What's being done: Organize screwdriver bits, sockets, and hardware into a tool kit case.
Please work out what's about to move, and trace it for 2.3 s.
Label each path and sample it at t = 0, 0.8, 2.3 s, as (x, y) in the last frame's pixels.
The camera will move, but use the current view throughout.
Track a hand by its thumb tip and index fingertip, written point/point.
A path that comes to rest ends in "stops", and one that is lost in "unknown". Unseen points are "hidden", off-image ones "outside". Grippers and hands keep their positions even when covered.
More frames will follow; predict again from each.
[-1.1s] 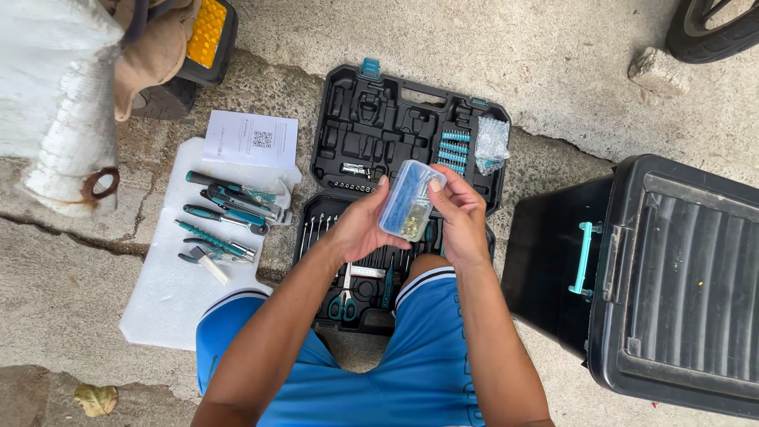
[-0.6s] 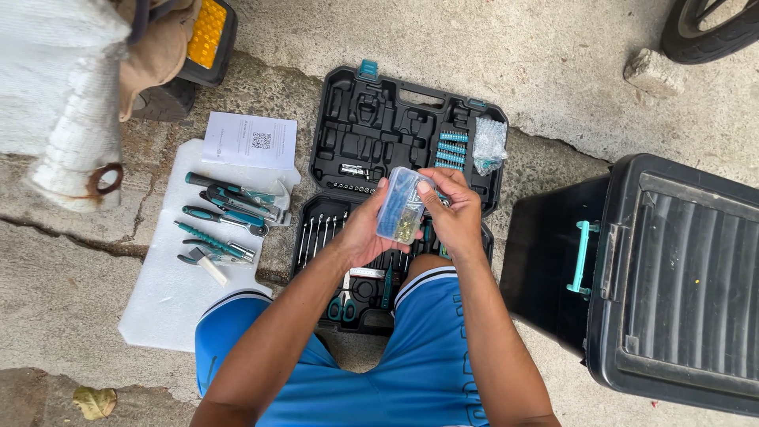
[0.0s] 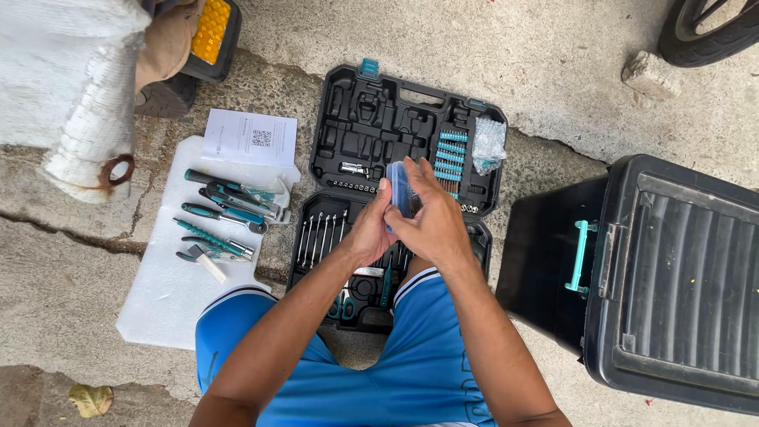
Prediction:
left hand: (381, 183)/(413, 188) (377, 177)/(412, 179) (371, 166)/(410, 163)
right hand: (390, 213)/(408, 159) (390, 211)/(420, 158) (427, 228)/(459, 189)

